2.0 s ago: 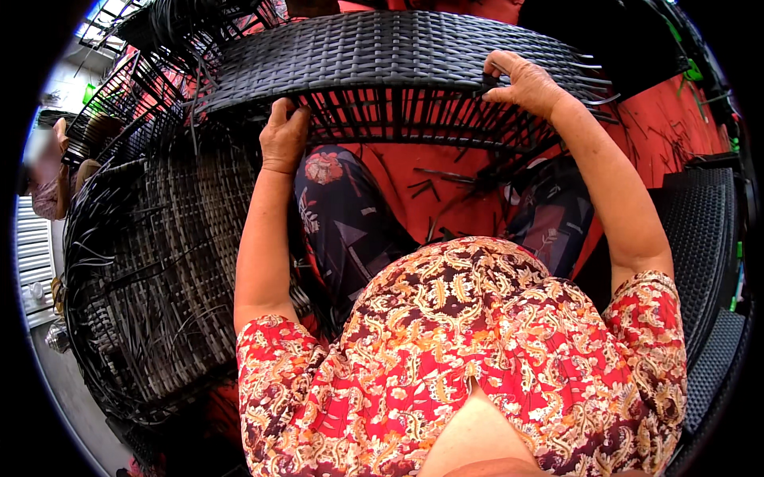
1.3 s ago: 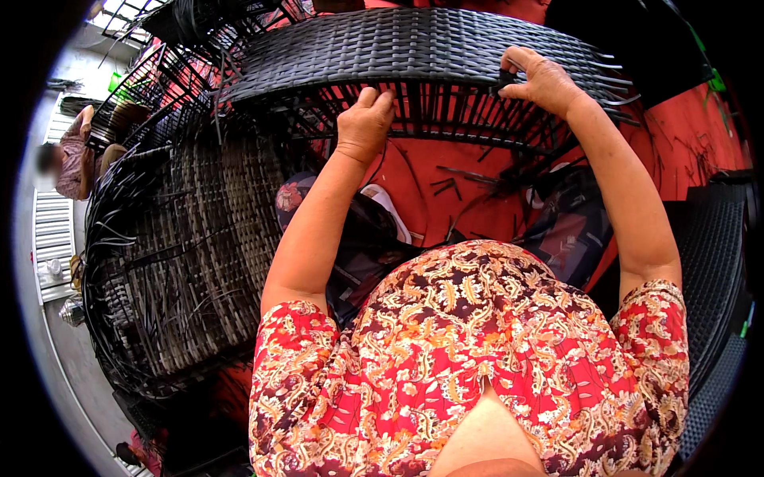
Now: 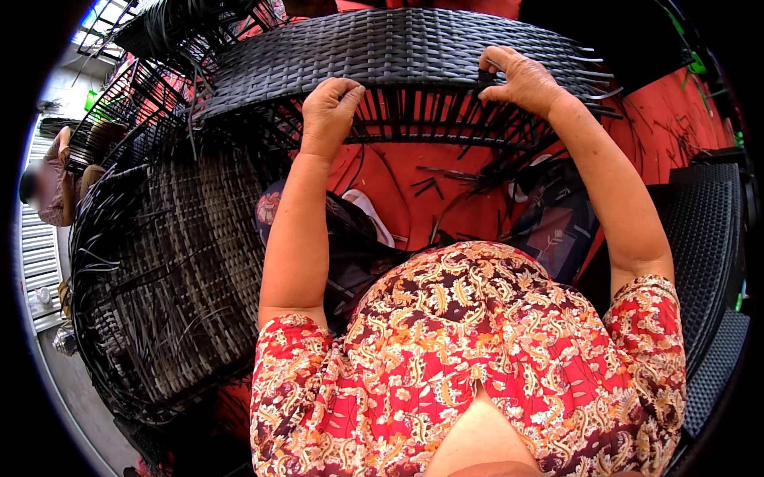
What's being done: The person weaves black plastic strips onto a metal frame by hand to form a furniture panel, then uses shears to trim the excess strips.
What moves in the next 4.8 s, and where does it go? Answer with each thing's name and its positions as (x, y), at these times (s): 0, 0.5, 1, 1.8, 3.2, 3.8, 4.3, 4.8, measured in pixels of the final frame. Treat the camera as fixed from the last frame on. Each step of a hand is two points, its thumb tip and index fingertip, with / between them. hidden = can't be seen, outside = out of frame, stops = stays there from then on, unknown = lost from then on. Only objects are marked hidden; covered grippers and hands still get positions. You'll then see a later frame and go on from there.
black woven panel on metal frame: (400, 62) (404, 64) (395, 62) (392, 61) (375, 61) (370, 56) (368, 62) (360, 55)
black plastic strip: (362, 95) (408, 108) (442, 101) (431, 85) (338, 93) (350, 93) (365, 92) (366, 89)
left hand: (361, 90)/(361, 88) (409, 108)/(405, 100) (436, 97)/(437, 100) (424, 86)/(429, 86) (326, 92)/(327, 96) (339, 91)/(343, 95) (352, 90)/(356, 93) (358, 87)/(361, 93)
right hand: (488, 95)/(488, 67) (485, 97)/(488, 70) (473, 94)/(475, 67) (469, 93)/(473, 65) (462, 99)/(464, 67) (425, 98)/(424, 76) (437, 97)/(436, 86) (410, 93)/(412, 73)

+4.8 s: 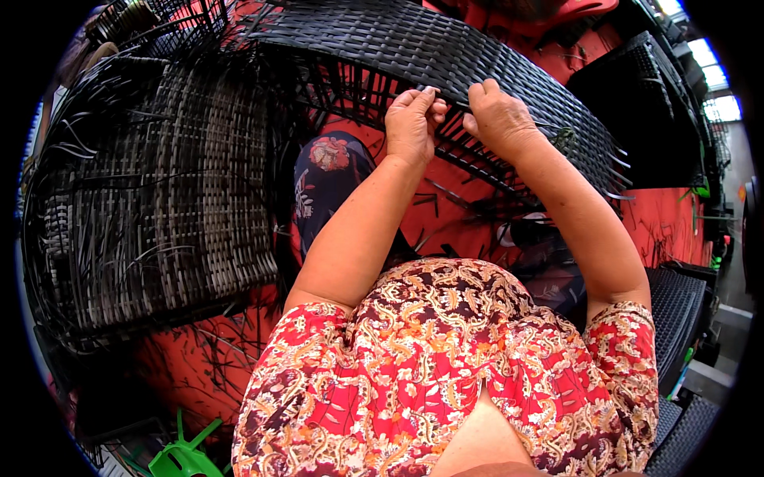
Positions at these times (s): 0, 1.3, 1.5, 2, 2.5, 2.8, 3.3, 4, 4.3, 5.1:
black woven panel on metal frame: (444, 62) (422, 54) (431, 53) (447, 60) (440, 55) (444, 62) (437, 60) (435, 57) (443, 60) (446, 61)
black plastic strip: (437, 93) (301, 85) (317, 80) (275, 53) (263, 44) (263, 44) (268, 33) (393, 81) (393, 84) (372, 75)
left hand: (430, 88)/(431, 94) (303, 92)/(300, 79) (318, 90)/(318, 80) (275, 55)/(272, 52) (261, 44)/(256, 42) (261, 44)/(257, 40) (267, 35)/(262, 22) (384, 74)/(380, 78) (387, 81)/(384, 82) (362, 72)/(362, 73)
right hand: (468, 114)/(479, 99) (480, 112)/(490, 89) (480, 118)/(490, 94) (487, 122)/(496, 98) (476, 122)/(489, 96) (474, 119)/(490, 97) (477, 119)/(489, 98) (452, 106)/(466, 84) (466, 115)/(480, 94) (471, 113)/(487, 94)

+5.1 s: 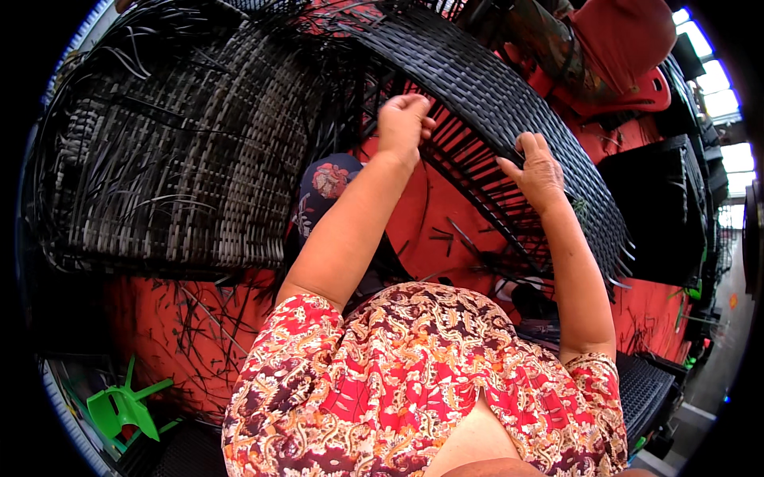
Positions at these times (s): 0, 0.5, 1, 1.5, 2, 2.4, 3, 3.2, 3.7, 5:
black woven panel on metal frame: (495, 110) (490, 110) (489, 108) (488, 106) (498, 112) (511, 107) (520, 152) (517, 147) (519, 135) (528, 161)
black plastic strip: (430, 103) (377, 59) (359, 40) (354, 36) (374, 58) (469, 112) (478, 117) (482, 118) (498, 139) (518, 168)
left hand: (422, 96)/(421, 97) (370, 53)/(367, 59) (360, 36)/(353, 39) (350, 31)/(346, 35) (378, 57)/(371, 53) (456, 112)/(470, 99) (467, 112)/(477, 106) (471, 113)/(478, 109) (484, 139)/(498, 127) (505, 159)/(521, 152)
right hand: (503, 161)/(521, 148) (505, 164)/(523, 150) (506, 168)/(524, 155) (506, 168)/(524, 154) (487, 152)/(505, 130) (484, 136)/(496, 122) (486, 134)/(496, 121) (491, 137)/(501, 123) (513, 163)/(526, 144) (551, 189)/(560, 181)

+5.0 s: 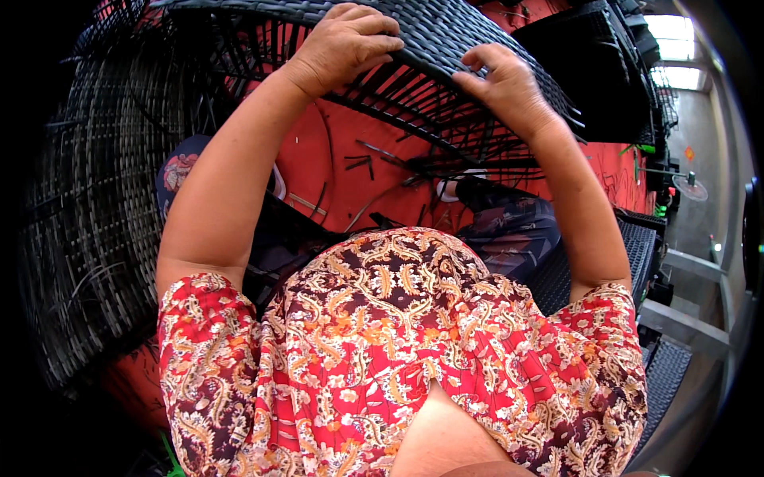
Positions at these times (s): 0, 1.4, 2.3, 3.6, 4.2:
black woven panel on metal frame: (418, 48) (415, 44) (329, 14) outside (278, 9)
black plastic strip: (406, 60) (431, 78) (435, 81) (167, 19) (167, 12)
left hand: (385, 55)/(403, 40) (410, 83)/(430, 67) (421, 87)/(420, 84) (160, 18)/(169, 19) (166, 8)/(169, 13)
right hand: (459, 73)/(468, 60) (493, 127)/(502, 116) (451, 92)/(453, 90) (265, 33)/(274, 6) (264, 28)/(274, 10)

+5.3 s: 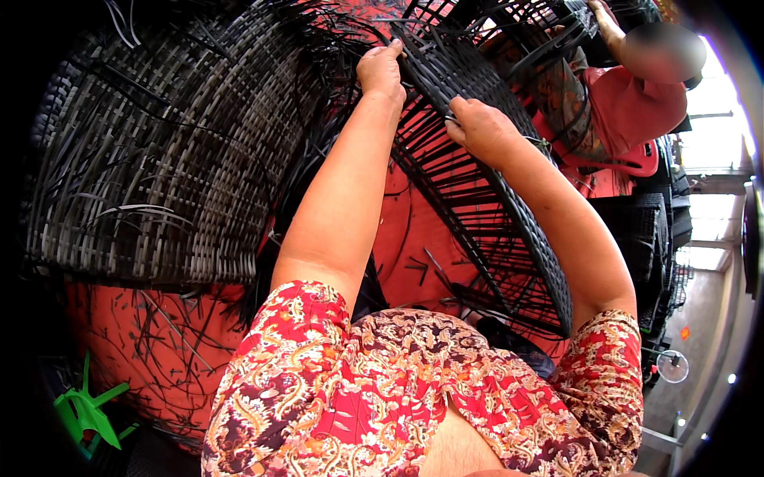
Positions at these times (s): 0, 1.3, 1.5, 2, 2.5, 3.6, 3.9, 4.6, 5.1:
black woven panel on metal frame: (477, 149) (471, 150) (465, 141) (482, 150) (485, 184) (501, 186) (508, 186) (527, 194) (534, 206)
black plastic strip: (398, 45) (420, 65) (428, 68) (424, 73) (600, 291) (544, 272) (549, 269) (556, 267) (557, 272)
left hand: (398, 39)/(398, 49) (407, 48)/(396, 45) (402, 44)/(385, 37) (403, 45)/(388, 43) (343, 31)/(345, 31) unknown
right hand: (446, 125)/(460, 111) (426, 86)/(427, 71) (444, 81)/(448, 80) (445, 92)/(450, 81) (602, 285)/(603, 284) (541, 274)/(542, 274) (546, 271)/(546, 271) stops

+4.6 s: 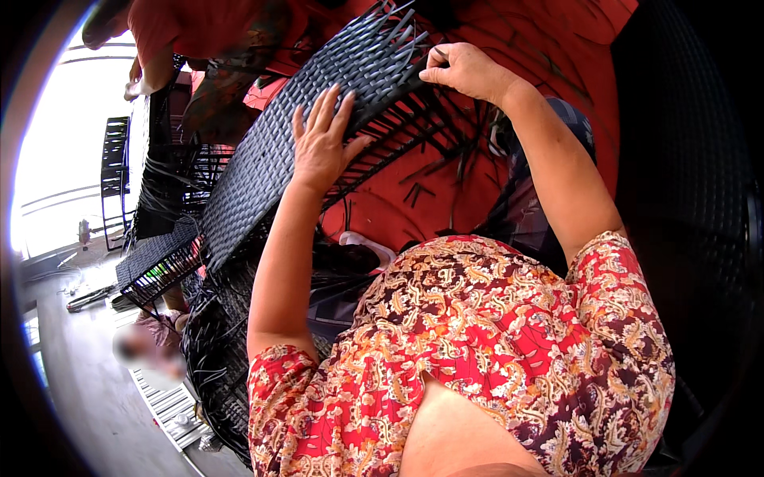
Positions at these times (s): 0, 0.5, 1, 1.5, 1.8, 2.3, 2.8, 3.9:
black plastic strip: (427, 67) (437, 64) (434, 66) (426, 64) (422, 65) (410, 63) (409, 63) (427, 65)
left hand: (370, 138)/(351, 94) (405, 91)/(396, 57) (405, 99)/(388, 58) (405, 99)/(389, 58) (404, 96)/(381, 54) (399, 89)/(376, 54) (403, 95)/(374, 53) (378, 113)/(369, 76)
right hand: (424, 76)/(437, 76) (430, 77)/(434, 76) (433, 73)/(436, 69) (426, 68)/(433, 62) (420, 71)/(432, 66) (405, 72)/(412, 61) (406, 72)/(414, 67) (439, 81)/(435, 64)

